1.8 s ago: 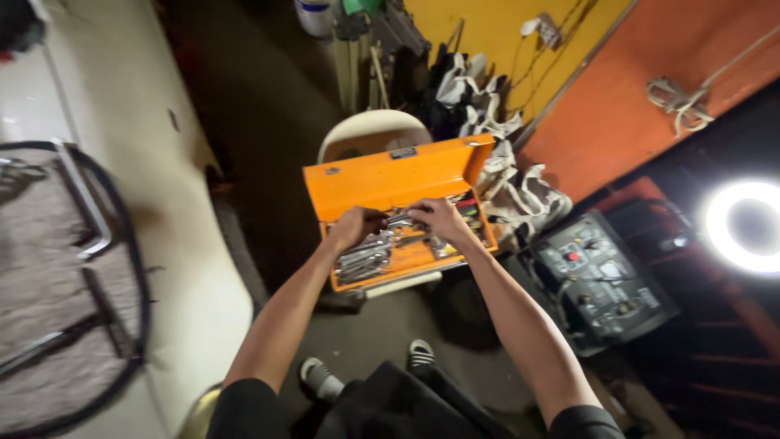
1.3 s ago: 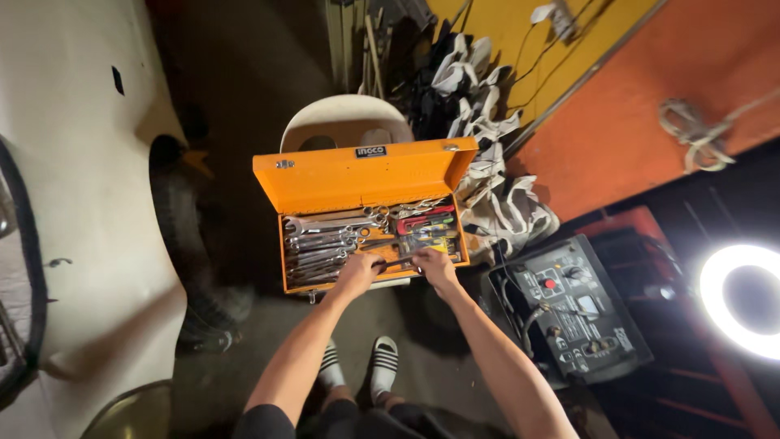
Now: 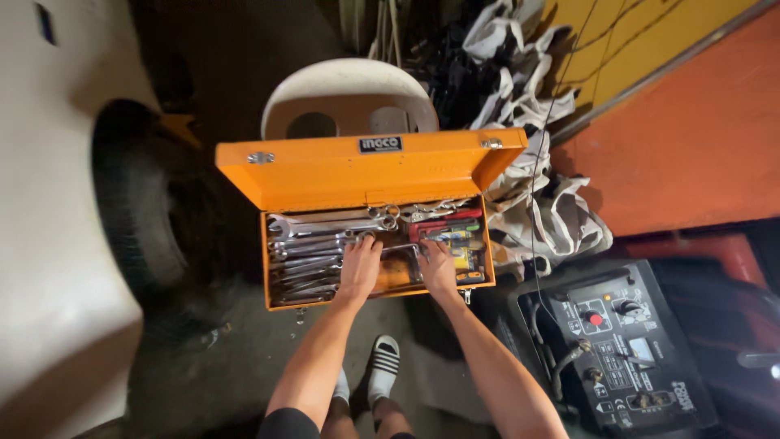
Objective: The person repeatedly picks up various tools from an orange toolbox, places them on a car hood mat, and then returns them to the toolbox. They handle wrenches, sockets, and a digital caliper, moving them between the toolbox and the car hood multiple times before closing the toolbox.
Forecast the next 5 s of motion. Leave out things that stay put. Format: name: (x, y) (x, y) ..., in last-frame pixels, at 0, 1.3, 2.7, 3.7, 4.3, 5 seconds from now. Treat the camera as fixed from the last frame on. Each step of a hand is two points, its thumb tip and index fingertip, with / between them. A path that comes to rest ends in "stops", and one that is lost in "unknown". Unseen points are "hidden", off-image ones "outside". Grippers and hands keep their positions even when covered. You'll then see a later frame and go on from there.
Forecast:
thin dark hex key: hidden hidden outside outside (209, 234) (404, 282)
left hand: (375, 255)/(379, 246) (265, 211)/(265, 201) outside outside (138, 244)/(142, 209) (372, 281)/(371, 288)
right hand: (421, 256)/(423, 240) (265, 222)/(265, 203) outside outside (198, 221)/(209, 208) (434, 275)/(434, 265)

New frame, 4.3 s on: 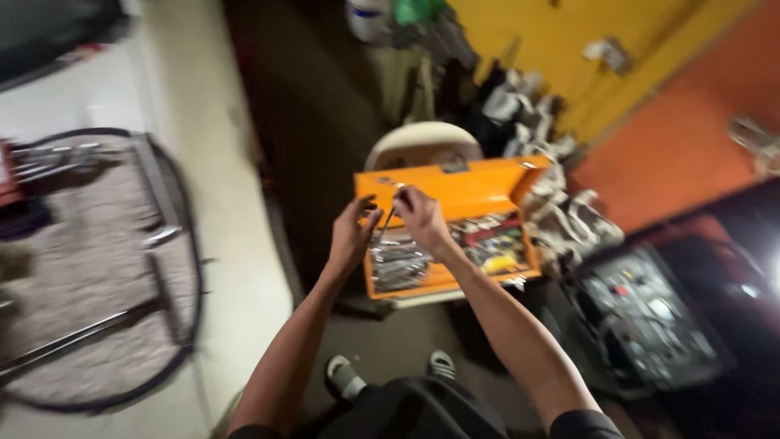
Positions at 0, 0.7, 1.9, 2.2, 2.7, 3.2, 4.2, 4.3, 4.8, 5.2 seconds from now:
thin dark hex key: (389, 217) (473, 271) (453, 256) (453, 258) hidden hidden hidden hidden hidden hidden
slim steel hex key: hidden hidden hidden hidden hidden hidden (158, 185) (156, 186) (187, 156) (361, 196)
left hand: (379, 211)/(373, 197) (452, 270)/(450, 277) (436, 269)/(429, 261) (436, 272)/(428, 259) (433, 244)/(427, 232) (299, 230)/(295, 222) (154, 209)/(159, 208) (155, 208)/(152, 206) (148, 155)/(148, 152) (352, 185)/(354, 176)
right hand: (396, 203)/(398, 198) (496, 262)/(493, 256) (480, 256)/(479, 247) (485, 266)/(482, 248) (469, 234)/(467, 220) (346, 229)/(339, 220) (204, 206)/(202, 200) (201, 206)/(198, 200) (219, 167)/(221, 161) (366, 183)/(364, 175)

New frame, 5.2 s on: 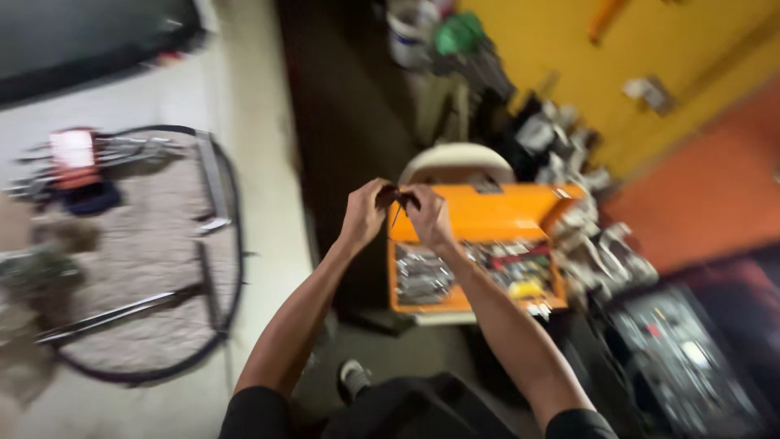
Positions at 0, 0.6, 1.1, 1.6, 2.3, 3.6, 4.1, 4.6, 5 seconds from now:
slim steel hex key: (397, 209) (500, 263) (490, 283) (485, 276) (482, 277) hidden hidden hidden hidden
large black hex key: (205, 183) (205, 183) (205, 183) (205, 183) (205, 183) (205, 183) (205, 183) (209, 177) (193, 167)
left hand: (391, 197)/(393, 188) (482, 271)/(486, 261) (470, 286)/(470, 283) (466, 281)/(467, 277) (463, 280)/(462, 280) (316, 237)/(315, 237) (207, 222)/(211, 222) (216, 215)/(215, 209) (190, 192)/(187, 192)
right hand: (404, 196)/(402, 187) (523, 263)/(520, 258) (511, 285)/(510, 278) (505, 284)/(504, 277) (498, 284)/(497, 276) (379, 230)/(373, 218) (259, 233)/(254, 225) (241, 218)/(239, 209) (244, 210)/(243, 203)

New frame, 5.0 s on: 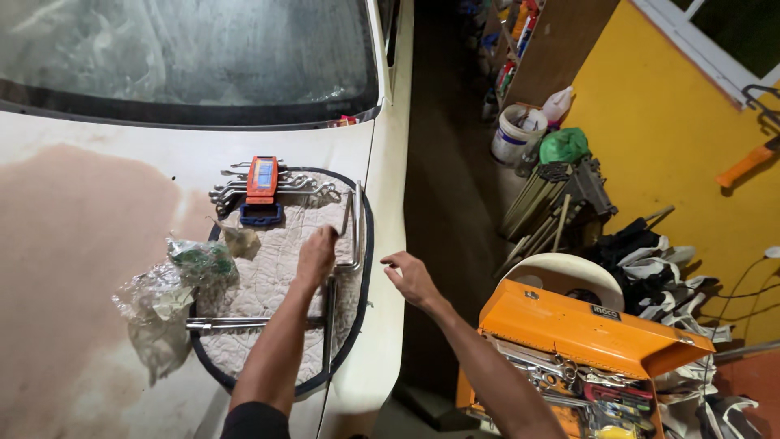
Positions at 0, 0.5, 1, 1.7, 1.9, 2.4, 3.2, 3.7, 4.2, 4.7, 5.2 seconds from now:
large black hex key: (346, 215) (402, 241) (580, 365) (608, 425) (596, 422) (584, 411) (593, 408) hidden hidden hidden hidden
left hand: (335, 235)/(332, 234) (376, 205)/(383, 213) (566, 338)/(558, 319) (578, 424)/(576, 421) (576, 425)/(574, 415) (559, 409)/(559, 407) (565, 408)/(564, 397) (575, 368)/(570, 356) (436, 332)/(433, 326) (345, 285)/(345, 279) (352, 264)/(349, 268)
right hand: (386, 269)/(383, 261) (428, 258)/(426, 244) (591, 348)/(589, 344) (645, 438)/(633, 430) (625, 437)/(619, 431) (604, 429)/(601, 421) (616, 430)/(618, 412) (607, 378)/(604, 360) (485, 345)/(478, 330) (385, 307)/(383, 295) (359, 277)/(360, 265)

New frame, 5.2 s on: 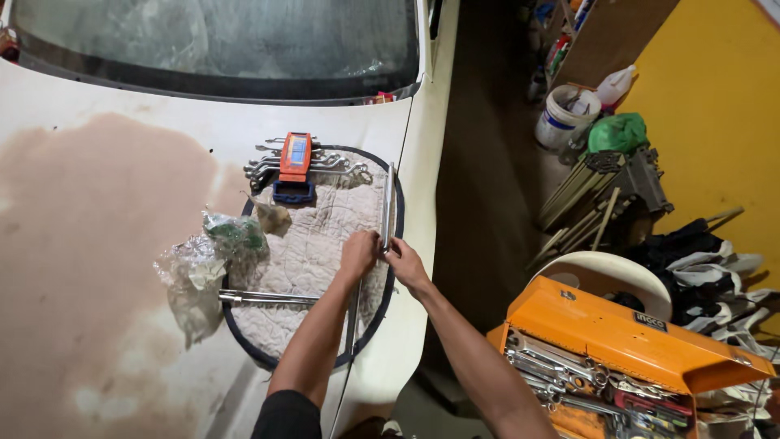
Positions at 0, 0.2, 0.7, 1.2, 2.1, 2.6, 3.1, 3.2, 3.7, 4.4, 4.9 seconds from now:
slim chrome L-shaped socket wrench: (386, 210) (385, 205) (378, 212) (433, 208) (724, 367) (669, 432) (619, 407) (615, 405) (609, 403) stops
left hand: (380, 239)/(376, 243) (383, 235)/(378, 236) (376, 233)/(369, 237) (410, 229)/(411, 240) (710, 414)/(713, 401) (642, 423)/(634, 416) (584, 404)/(582, 399) (584, 396)/(585, 391) (585, 394)/(583, 393) (574, 405)/(578, 394) (582, 404)/(580, 396)
right hand: (387, 253)/(388, 241) (389, 252)/(390, 238) (386, 254)/(387, 241) (436, 241)/(433, 232) (724, 400)/(711, 387) outside/(693, 438) (661, 427)/(656, 415) (656, 424)/(651, 413) (646, 421)/(644, 410) (636, 428)/(635, 413) (645, 429)/(646, 415)

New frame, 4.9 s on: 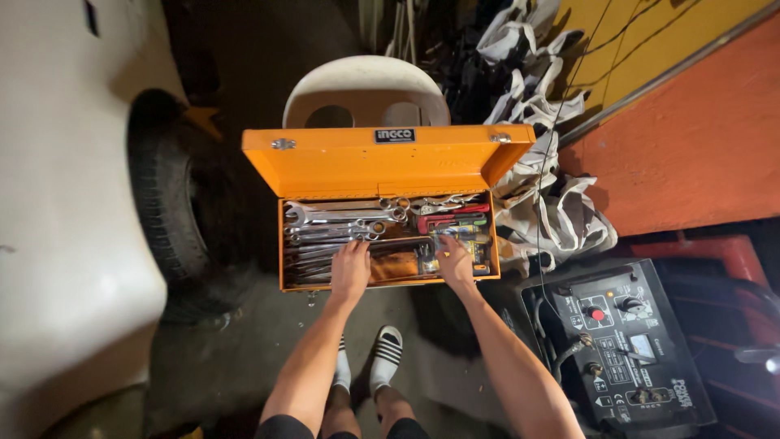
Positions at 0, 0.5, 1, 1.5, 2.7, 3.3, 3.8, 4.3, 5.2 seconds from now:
slim chrome L-shaped socket wrench: (399, 241) (348, 266) hidden hidden hidden hidden hidden hidden hidden
large chrome L-shaped socket wrench: outside outside outside outside outside (375, 165) (445, 257) (442, 266) (436, 257)
left hand: (368, 254)/(367, 246) (285, 215)/(277, 199) (44, 234)/(44, 220) outside outside (327, 262)/(338, 215) (390, 277)/(400, 256) (405, 272)/(403, 268) (407, 263)/(409, 255)
right hand: (439, 251)/(441, 237) (364, 210)/(367, 183) (136, 227)/(126, 195) outside outside (354, 178)/(354, 180) (445, 282)/(437, 262) (473, 264)/(475, 248) (472, 247)/(478, 235)

